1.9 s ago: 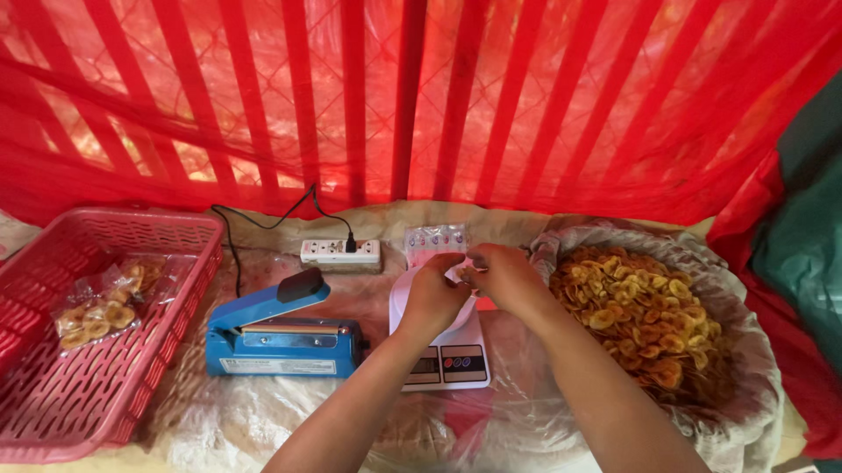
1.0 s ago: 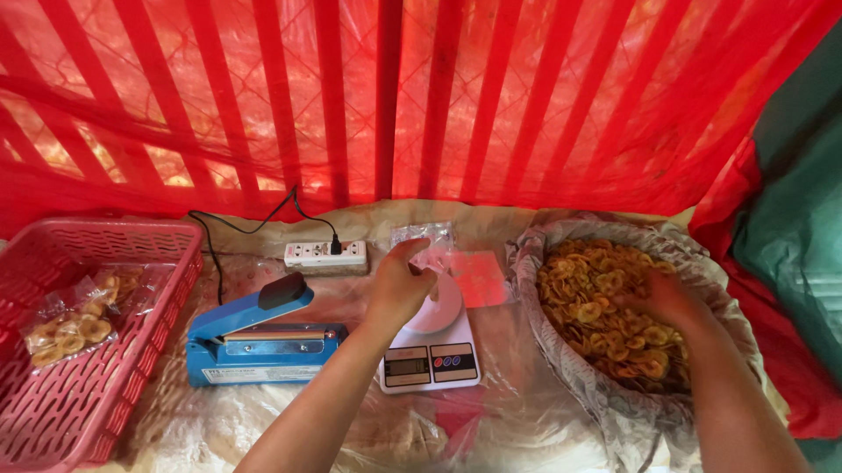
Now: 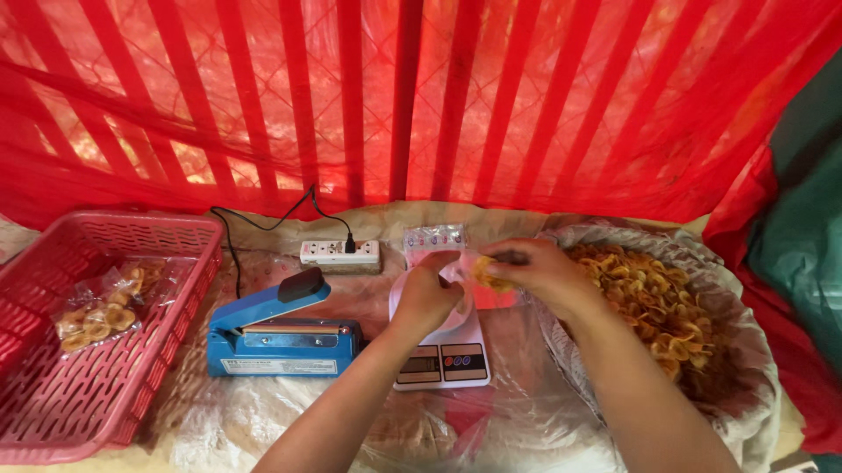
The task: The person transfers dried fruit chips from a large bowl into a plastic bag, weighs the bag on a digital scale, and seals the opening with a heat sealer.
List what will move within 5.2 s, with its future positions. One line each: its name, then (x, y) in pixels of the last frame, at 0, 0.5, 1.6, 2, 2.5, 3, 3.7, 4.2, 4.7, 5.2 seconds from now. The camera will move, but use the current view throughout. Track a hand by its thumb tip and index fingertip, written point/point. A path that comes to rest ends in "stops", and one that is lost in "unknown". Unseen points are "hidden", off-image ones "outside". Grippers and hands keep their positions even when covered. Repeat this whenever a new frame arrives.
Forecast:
clear plastic bag: (457, 282) (450, 273) (438, 282) (441, 285) (440, 286) (439, 295) (460, 264) (446, 293) (444, 278) (438, 288)
handful of dried fruit chips: hidden hidden (607, 311) (553, 267) (446, 264) hidden hidden hidden hidden hidden
left hand: (456, 288)/(457, 255) (457, 280)/(455, 247) (445, 276)/(440, 248) (447, 278)/(441, 252) (445, 277)/(442, 246) (446, 274)/(450, 257) (456, 258)/(460, 253) (438, 267)/(439, 266) (426, 258)/(427, 251) (405, 321)/(429, 306)
right hand: (493, 269)/(485, 256) (450, 260)/(460, 250) (612, 313)/(612, 296) (561, 265)/(560, 253) (448, 267)/(452, 259) (449, 286)/(442, 274) (467, 243)/(471, 227) (481, 286)/(480, 275) (469, 275)/(477, 266) (476, 329)/(469, 315)

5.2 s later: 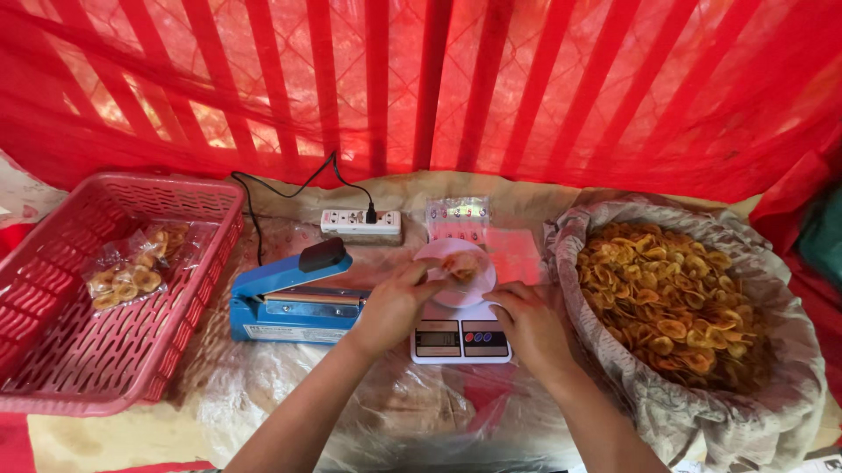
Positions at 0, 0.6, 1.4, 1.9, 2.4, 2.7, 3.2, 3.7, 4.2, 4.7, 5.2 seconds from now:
clear plastic bag: (459, 269) (459, 269) (459, 269) (461, 270) (466, 273) (474, 273) (468, 253) (462, 267) (464, 274) (452, 278) (452, 278)
pinch of dried fruit chips: hidden hidden hidden (653, 310) (649, 272) (505, 243) hidden hidden hidden hidden hidden
left hand: (423, 303)/(447, 288) (414, 302)/(431, 294) (430, 308)/(451, 289) (453, 249)/(454, 245) (455, 252)/(473, 246) (470, 247)/(486, 234) (443, 241)/(462, 227) (447, 267)/(456, 249) (440, 282)/(460, 265) (415, 310)/(434, 295) (407, 309)/(428, 293)
right hand: (495, 313)/(488, 297) (540, 306)/(524, 289) (636, 338)/(637, 323) (650, 316)/(645, 295) (650, 276)/(650, 254) (514, 251)/(508, 228) (488, 245)/(487, 236) (481, 277)/(466, 261) (498, 290)/(482, 276) (539, 313)/(536, 297) (632, 308)/(624, 292)

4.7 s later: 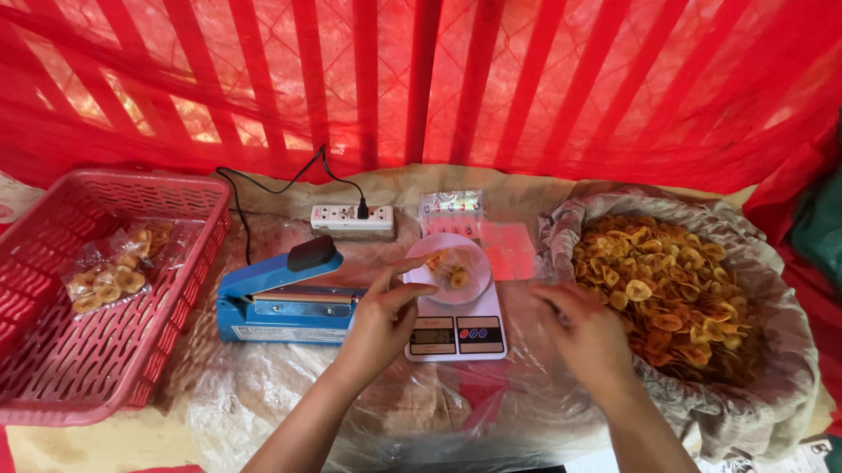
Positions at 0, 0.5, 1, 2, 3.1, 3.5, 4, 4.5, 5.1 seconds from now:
clear plastic bag: (451, 271) (451, 271) (451, 271) (451, 271) (471, 282) (480, 287) (487, 275) (469, 301) (451, 312)
left hand: (412, 305)/(432, 290) (405, 304)/(425, 288) (404, 309)/(425, 294) (412, 313)/(431, 298) (446, 279)/(437, 269) (450, 296)/(441, 286) (462, 259)/(463, 252) (447, 299)/(448, 276) (415, 289)/(428, 291)
right hand: (538, 307)/(536, 291) (633, 301)/(624, 284) (632, 315)/(634, 287) (529, 301)/(526, 287) (513, 281)/(514, 273) (512, 293)/(520, 286) (526, 277)/(538, 231) (500, 280)/(487, 276) (486, 287)/(472, 280)

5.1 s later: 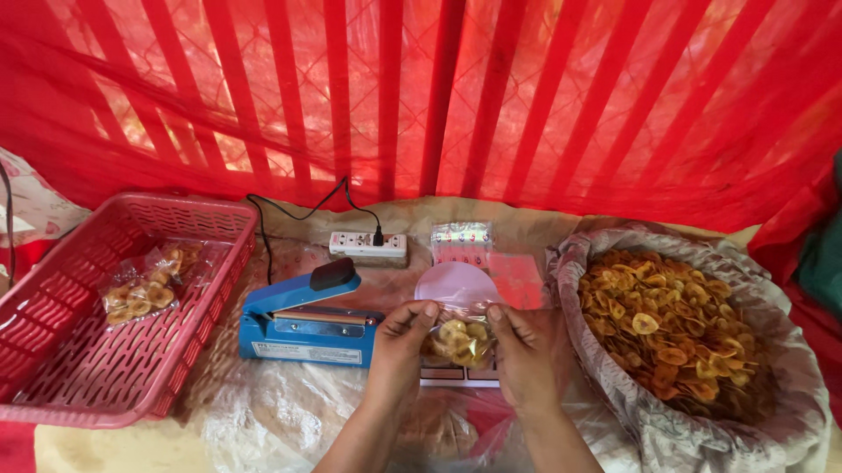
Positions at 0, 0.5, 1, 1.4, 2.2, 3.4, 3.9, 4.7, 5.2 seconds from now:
clear plastic bag: (460, 334) (437, 292) (312, 329) (310, 328) (317, 324) (324, 297) (323, 299) (325, 295) (330, 326)
left hand: (426, 311)/(438, 312) (366, 320)/(370, 305) (303, 337)/(322, 332) (311, 331)/(322, 338) (310, 332)/(320, 334) (300, 330)/(319, 338) (308, 336)/(324, 343) (316, 332)/(330, 340) (322, 326)/(334, 332)
right hand: (495, 310)/(481, 303) (445, 268)/(435, 265) (339, 333)/(313, 324) (352, 338)/(326, 328) (351, 301)/(331, 279) (369, 317)/(353, 301) (371, 317)/(353, 303) (371, 318)/(353, 303) (360, 307)/(343, 288)

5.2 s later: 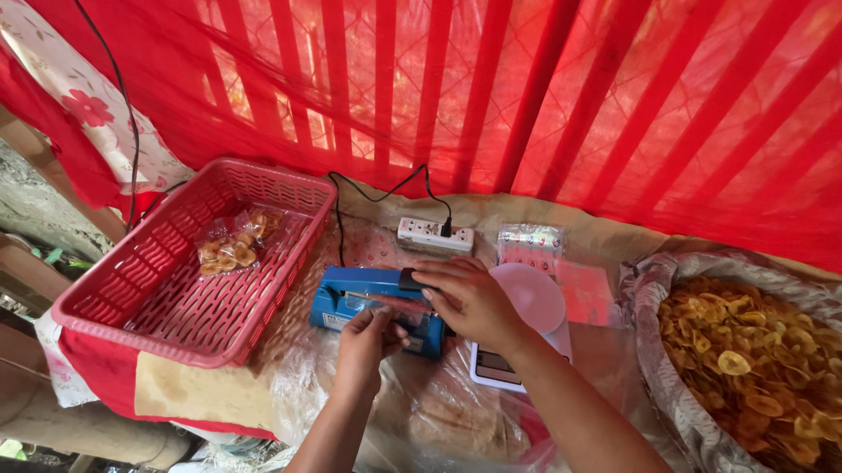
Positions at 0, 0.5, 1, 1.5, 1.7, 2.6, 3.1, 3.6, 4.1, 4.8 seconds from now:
clear plastic bag: (392, 309) (384, 306) (376, 303) (389, 276) (391, 276) (396, 281) (397, 280) (386, 305) (446, 335) (464, 380)
left hand: (385, 307)/(396, 315) (386, 309)/(395, 320) (386, 307)/(396, 317) (386, 309)/(395, 321) (380, 306)/(394, 318) (385, 311)/(396, 318) (386, 312)/(393, 323) (384, 308)/(393, 320) (440, 310)/(450, 325) (456, 382)/(461, 357)
right hand: (429, 297)/(416, 276) (413, 283)/(402, 263) (421, 305)/(411, 284) (427, 312)/(419, 291) (428, 311)/(419, 292) (430, 312)/(421, 295) (429, 312)/(419, 294) (421, 290)/(412, 272) (452, 358)/(457, 295) (467, 385)/(462, 363)

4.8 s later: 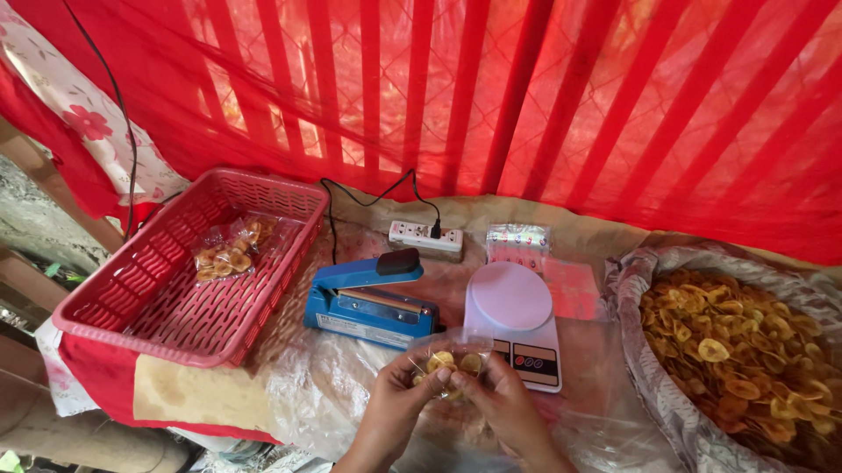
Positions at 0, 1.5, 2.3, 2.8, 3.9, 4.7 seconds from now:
clear plastic bag: (450, 365) (224, 262) stops
clear plastic bag: hidden hidden (572, 292) (534, 337) (526, 330) (519, 333)
left hand: (446, 373)/(451, 350) (200, 221)/(198, 217) (498, 350)/(498, 327) (495, 315)/(500, 324) (523, 336)/(511, 312) (519, 318)/(516, 298)
right hand: (458, 376)/(453, 356) (583, 316)/(579, 298) (585, 299)/(579, 292) (597, 320)/(555, 320) (539, 330)/(540, 331) (529, 318)/(525, 309)

